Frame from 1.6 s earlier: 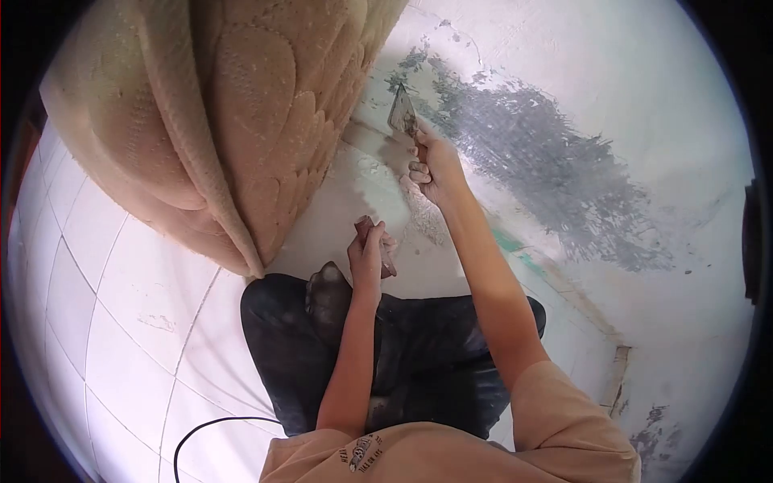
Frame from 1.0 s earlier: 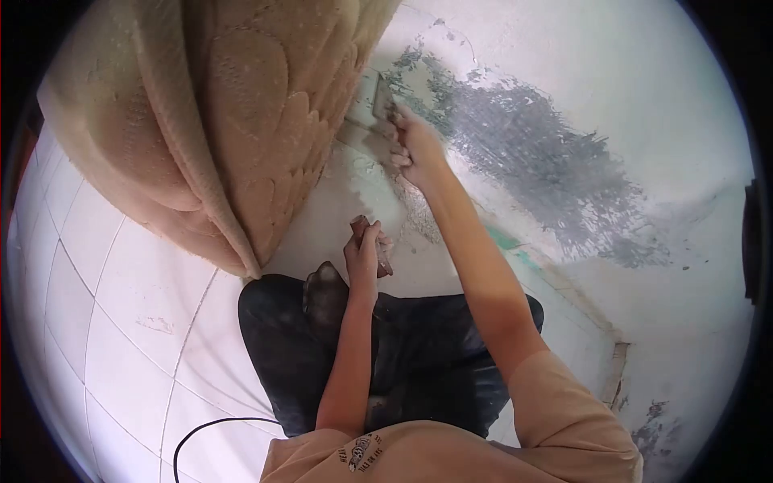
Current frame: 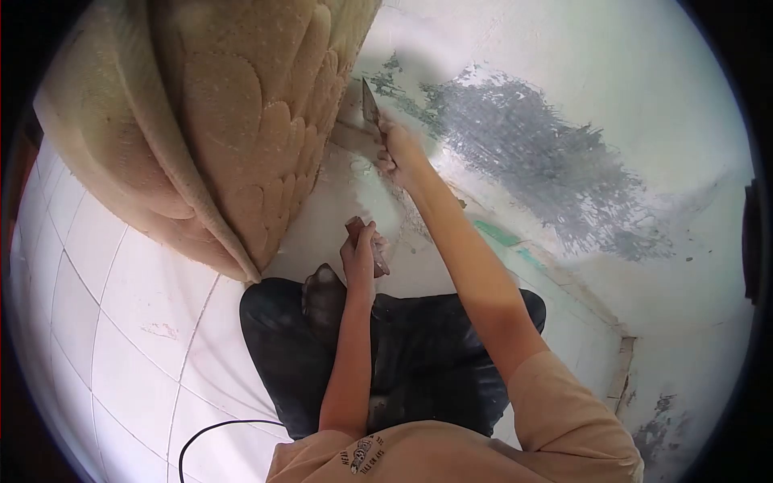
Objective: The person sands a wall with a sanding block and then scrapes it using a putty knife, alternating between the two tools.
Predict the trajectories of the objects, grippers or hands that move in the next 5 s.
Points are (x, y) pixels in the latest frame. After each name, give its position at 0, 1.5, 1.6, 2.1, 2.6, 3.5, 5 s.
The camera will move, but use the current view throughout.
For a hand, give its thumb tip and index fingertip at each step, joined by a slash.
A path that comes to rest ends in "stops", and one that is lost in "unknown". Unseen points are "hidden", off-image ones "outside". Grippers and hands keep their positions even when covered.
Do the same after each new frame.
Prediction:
putty knife with orange handle: (373, 116) (445, 141) (450, 139) (460, 133) (456, 125) (465, 122) (440, 117)
right hand: (383, 127)/(373, 117) (461, 162)/(454, 145) (469, 163)/(461, 146) (475, 159)/(467, 139) (466, 153)/(461, 133) (477, 148)/(471, 127) (447, 136)/(442, 114)

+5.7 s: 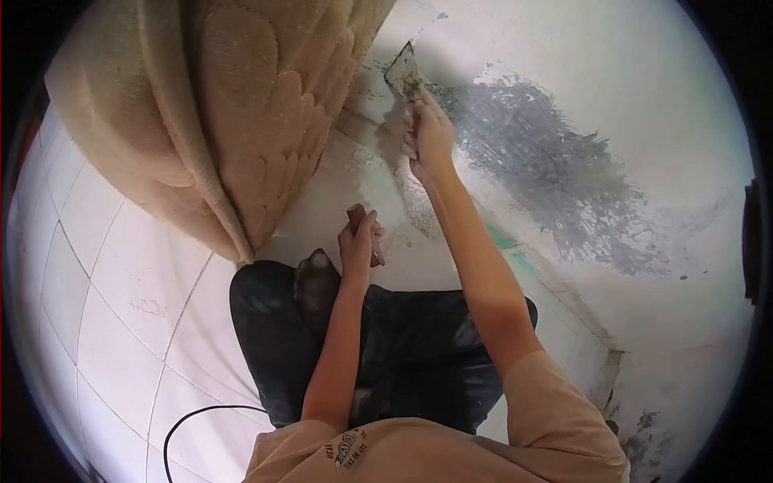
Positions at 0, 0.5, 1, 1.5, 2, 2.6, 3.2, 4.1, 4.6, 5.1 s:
putty knife with orange handle: (408, 82) (410, 71) (437, 85) (426, 72) (419, 76) (390, 66) (405, 56) (445, 94) (431, 64) (444, 70)
right hand: (418, 108)/(418, 91) (425, 98)/(423, 77) (452, 104)/(449, 85) (442, 101)/(441, 81) (437, 103)/(434, 86) (405, 86)/(405, 71) (417, 81)/(412, 64) (462, 110)/(459, 92) (443, 90)/(441, 71) (454, 100)/(451, 83)

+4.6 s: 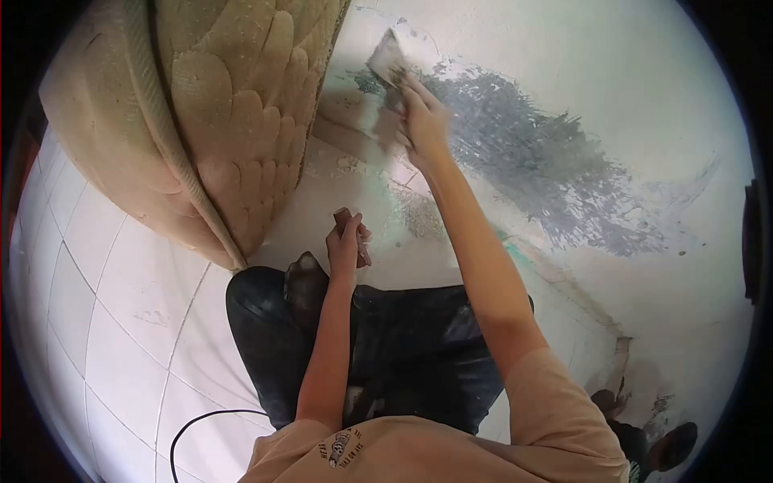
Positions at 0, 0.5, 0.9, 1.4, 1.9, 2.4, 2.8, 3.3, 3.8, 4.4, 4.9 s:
putty knife with orange handle: (394, 68) (407, 71) (430, 92) (422, 84) (380, 66) (398, 100) (388, 89) (386, 92) (394, 101) (376, 79) (431, 222)
reddish-brown sanding block: (353, 237) (353, 236) (351, 235) (352, 235) (350, 235) (353, 236) (355, 238) (355, 234) (355, 235) (356, 238) (369, 245)
left hand: (358, 215)/(363, 229) (358, 214)/(363, 226) (356, 214)/(359, 221) (356, 214)/(360, 225) (356, 213)/(361, 225) (359, 214)/(364, 228) (361, 218)/(363, 231) (360, 212)/(364, 226) (359, 214)/(362, 227) (362, 216)/(364, 228) (385, 246)/(376, 244)
right hand: (407, 91)/(405, 73) (418, 98)/(417, 83) (437, 113)/(430, 93) (431, 107)/(427, 90) (390, 88)/(388, 72) (410, 119)/(403, 102) (398, 103)/(390, 89) (398, 110)/(389, 96) (406, 119)/(398, 104) (385, 94)/(374, 83) (433, 246)/(434, 228)

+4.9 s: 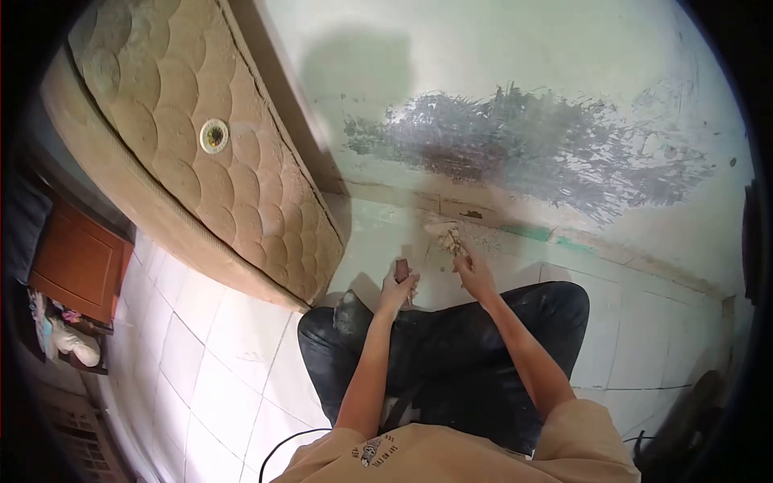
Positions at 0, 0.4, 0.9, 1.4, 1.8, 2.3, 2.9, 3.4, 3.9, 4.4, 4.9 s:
putty knife with orange handle: (451, 242) (443, 247) (419, 250) (406, 245) (389, 244) (389, 178) (406, 165) (387, 165) (367, 161) (365, 166) (379, 160)
reddish-brown sanding block: (403, 275) (420, 277) (415, 276) (431, 264) (493, 222) (483, 228) (480, 232) (477, 233) (488, 235) stops
left hand: (416, 273)/(411, 273) (424, 264)/(435, 261) (418, 261)/(424, 256) (409, 251)/(413, 252) (394, 219)/(388, 213) (393, 178)/(384, 155) (413, 169)/(394, 143) (392, 168)/(381, 146) (370, 158)/(371, 174) (366, 180)/(359, 168) (375, 172)/(366, 167)
right hand: (455, 262)/(457, 246) (449, 275)/(458, 254) (436, 282)/(429, 276) (436, 272)/(434, 265) (505, 226)/(485, 227) (495, 229)/(479, 234) (493, 230)/(474, 238) (489, 233)/(474, 241) (500, 236)/(485, 245) stops

